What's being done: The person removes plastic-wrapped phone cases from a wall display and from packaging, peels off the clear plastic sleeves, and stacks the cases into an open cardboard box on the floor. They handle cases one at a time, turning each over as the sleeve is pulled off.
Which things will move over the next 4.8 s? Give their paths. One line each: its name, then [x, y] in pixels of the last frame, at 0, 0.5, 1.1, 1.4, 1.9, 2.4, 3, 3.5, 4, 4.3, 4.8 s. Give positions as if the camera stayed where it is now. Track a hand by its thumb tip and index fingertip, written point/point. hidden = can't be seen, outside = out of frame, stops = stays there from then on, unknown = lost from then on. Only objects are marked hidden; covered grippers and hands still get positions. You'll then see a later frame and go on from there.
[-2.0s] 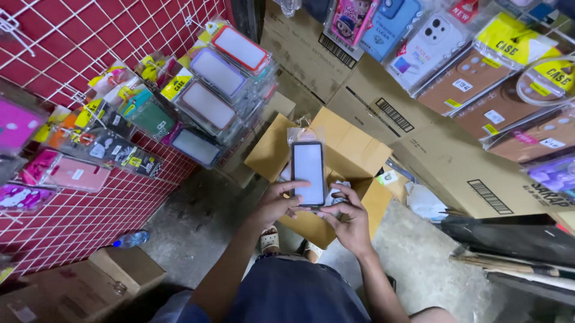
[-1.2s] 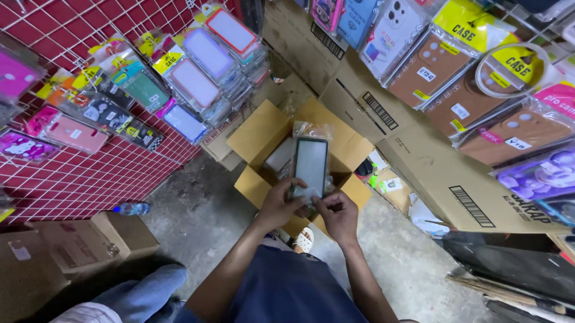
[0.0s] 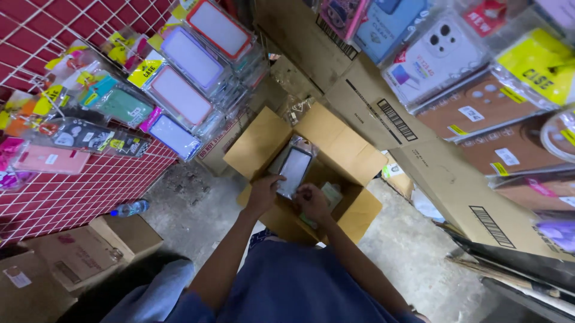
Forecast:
black-rimmed phone case in clear sleeve: [294, 170] [292, 148] [295, 153] [298, 154] [290, 158] stops
lavender phone case: [191, 58] [191, 58] [191, 58] [191, 58] [191, 58] [191, 58] [191, 58] [191, 58] [193, 57] [199, 73] [209, 80]
clear plastic sleeve with recycling symbol: hidden hidden hidden hidden hidden hidden hidden hidden [193, 55] [198, 70] [204, 70]
left hand: [278, 186]/[284, 178] [286, 171]/[286, 159] [290, 181]/[292, 180] [292, 182]/[290, 181] [292, 181]/[294, 184] [277, 199]/[271, 191] [235, 157]/[237, 150] [201, 107]/[204, 102] [204, 97]/[212, 94] [216, 106]/[213, 94] [218, 126]/[206, 98]
right hand: [294, 196]/[298, 192] [292, 178]/[297, 170] [295, 177]/[296, 168] [293, 177]/[295, 166] [299, 193]/[299, 176] [308, 202]/[313, 187] [267, 163]/[265, 150] [209, 94]/[197, 77] [211, 95]/[203, 87] [200, 114]/[195, 96] [196, 112]/[211, 89]

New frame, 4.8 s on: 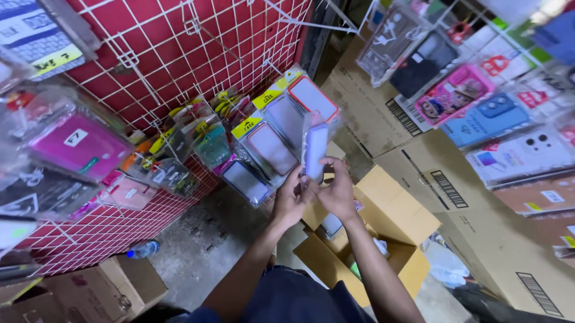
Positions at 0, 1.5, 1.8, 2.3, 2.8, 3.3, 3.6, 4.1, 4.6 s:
lavender phone case: [315, 152] [404, 262] [375, 272] [361, 253] [362, 248] [349, 253] [356, 252] [346, 243] [337, 235]
clear plastic sleeve with recycling symbol: [313, 144] [355, 212] [355, 201] [351, 194] [345, 193] [340, 218] [354, 239] [347, 238] [338, 229]
left hand: [312, 190]/[304, 164] [353, 262]/[345, 232] [357, 252]/[347, 223] [347, 249]/[346, 224] [346, 254]/[354, 227] [337, 267]/[334, 225] [347, 300]/[353, 252] [333, 269]/[338, 252] [322, 263]/[330, 247]
right hand: [306, 180]/[321, 161] [428, 302]/[401, 260] [390, 306]/[388, 281] [366, 287]/[372, 263] [357, 279]/[371, 261] [361, 298]/[367, 285] [362, 295]/[370, 279] [351, 309]/[360, 284] [342, 282]/[347, 277]

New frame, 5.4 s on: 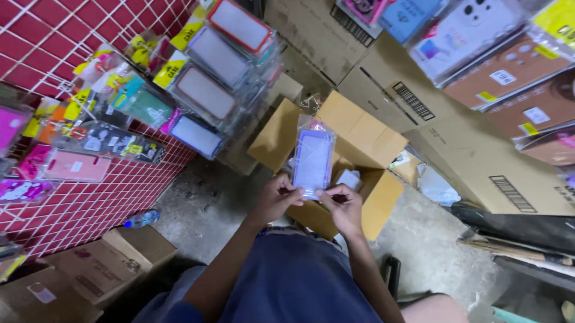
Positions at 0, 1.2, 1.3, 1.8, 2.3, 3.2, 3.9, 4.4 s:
lavender phone case: [312, 161] [310, 148] [310, 149] [310, 152] [301, 153] stops
red-rimmed phone case: [239, 24] [239, 24] [239, 24] [239, 24] [239, 24] [230, 5] [239, 12] [259, 20]
clear plastic sleeve with hang tab: hidden hidden hidden hidden hidden outside [226, 4] outside
left hand: [300, 191]/[290, 192] [306, 182]/[304, 160] [308, 187]/[306, 165] [301, 183]/[300, 169] [301, 188]/[300, 171] [238, 60]/[235, 50] [240, 43]/[239, 37] [251, 42]/[255, 33]
right hand: [320, 193]/[325, 196] [309, 162]/[313, 157] [308, 165]/[313, 157] [311, 176]/[311, 160] [313, 184]/[315, 168] [240, 33]/[237, 13] [238, 33]/[249, 12] [241, 44]/[259, 27]

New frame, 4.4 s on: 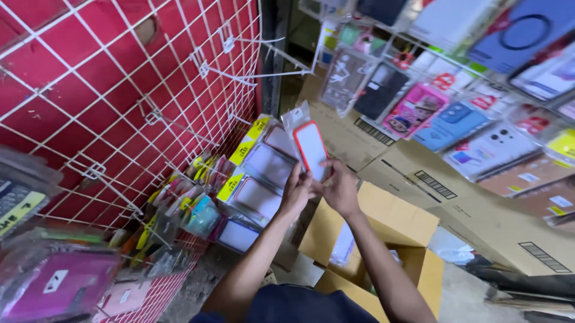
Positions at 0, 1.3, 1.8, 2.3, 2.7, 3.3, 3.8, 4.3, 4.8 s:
red-rimmed phone case: [312, 152] [372, 200] [365, 223] [369, 246] [347, 262] [369, 264] [376, 259] [379, 260] [367, 259]
clear plastic sleeve with hang tab: [306, 140] [333, 245] [300, 247] [316, 255] [324, 268] [408, 266] [399, 269] [384, 264] [401, 276]
left hand: [310, 172]/[309, 162] [342, 290]/[332, 255] [312, 291]/[307, 278] [319, 303]/[318, 277] [336, 313]/[335, 294] outside/[411, 303] outside/[427, 299] [415, 317]/[413, 280] outside/[406, 280]
right hand: [311, 180]/[324, 165] [435, 251]/[395, 242] [420, 280]/[383, 275] [430, 313]/[388, 305] outside outside/[433, 322] outside outside outside

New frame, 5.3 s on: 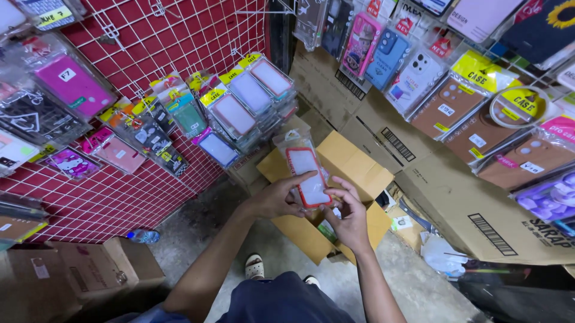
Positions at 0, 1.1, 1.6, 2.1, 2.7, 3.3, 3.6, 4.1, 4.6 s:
red-rimmed phone case: [308, 177] [339, 196] [334, 190] [304, 172] [275, 167] [300, 163] [324, 173] [327, 177] [313, 172]
clear plastic sleeve with hang tab: [303, 164] [337, 190] [331, 184] [304, 170] [275, 164] [300, 160] [324, 169] [327, 174] [315, 170]
left hand: [303, 214]/[314, 172] [317, 177]/[324, 177] [318, 183]/[319, 176] [295, 180]/[296, 163] [267, 173]/[272, 160] [290, 166]/[295, 154] [315, 175]/[318, 162] [319, 183]/[321, 170] [305, 177]/[303, 163]
right hand: [322, 207]/[325, 191] [357, 231]/[356, 226] [350, 227]/[351, 213] [316, 204]/[320, 199] [274, 197]/[278, 191] [297, 201]/[310, 178] [323, 197]/[331, 189] [328, 189]/[334, 190] [310, 194]/[315, 183]

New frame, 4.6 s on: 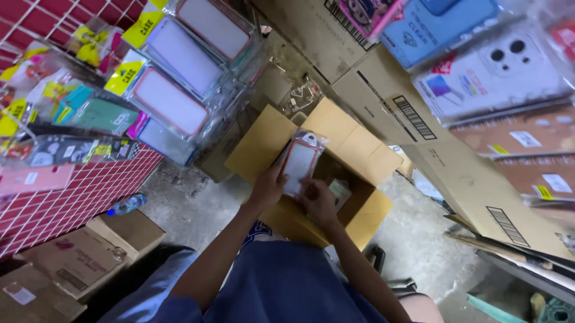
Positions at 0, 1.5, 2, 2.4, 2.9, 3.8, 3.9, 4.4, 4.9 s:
pink phone case: [170, 101] [170, 101] [170, 101] [170, 101] [166, 92] [199, 110] [209, 115] [252, 125] [283, 147]
clear plastic sleeve with hang tab: [301, 163] [297, 159] [289, 161] stops
clear plastic sleeve with yellow header: [161, 95] [161, 95] [161, 95] [161, 95] [159, 90] [160, 101] [165, 108] [215, 133] [235, 170]
left hand: [289, 176]/[285, 153] [285, 196]/[289, 179] [277, 224]/[279, 202] [271, 219]/[274, 205] [187, 126]/[191, 128] [169, 129]/[176, 123] [173, 133]/[179, 127] [208, 154]/[217, 147] [229, 185]/[221, 161]
right hand: [297, 196]/[303, 181] [292, 185]/[299, 150] [295, 206]/[290, 187] [274, 198]/[267, 189] [170, 127]/[165, 100] [178, 142]/[189, 120] [186, 150]/[195, 128] [229, 161]/[245, 146] [269, 188]/[276, 170]

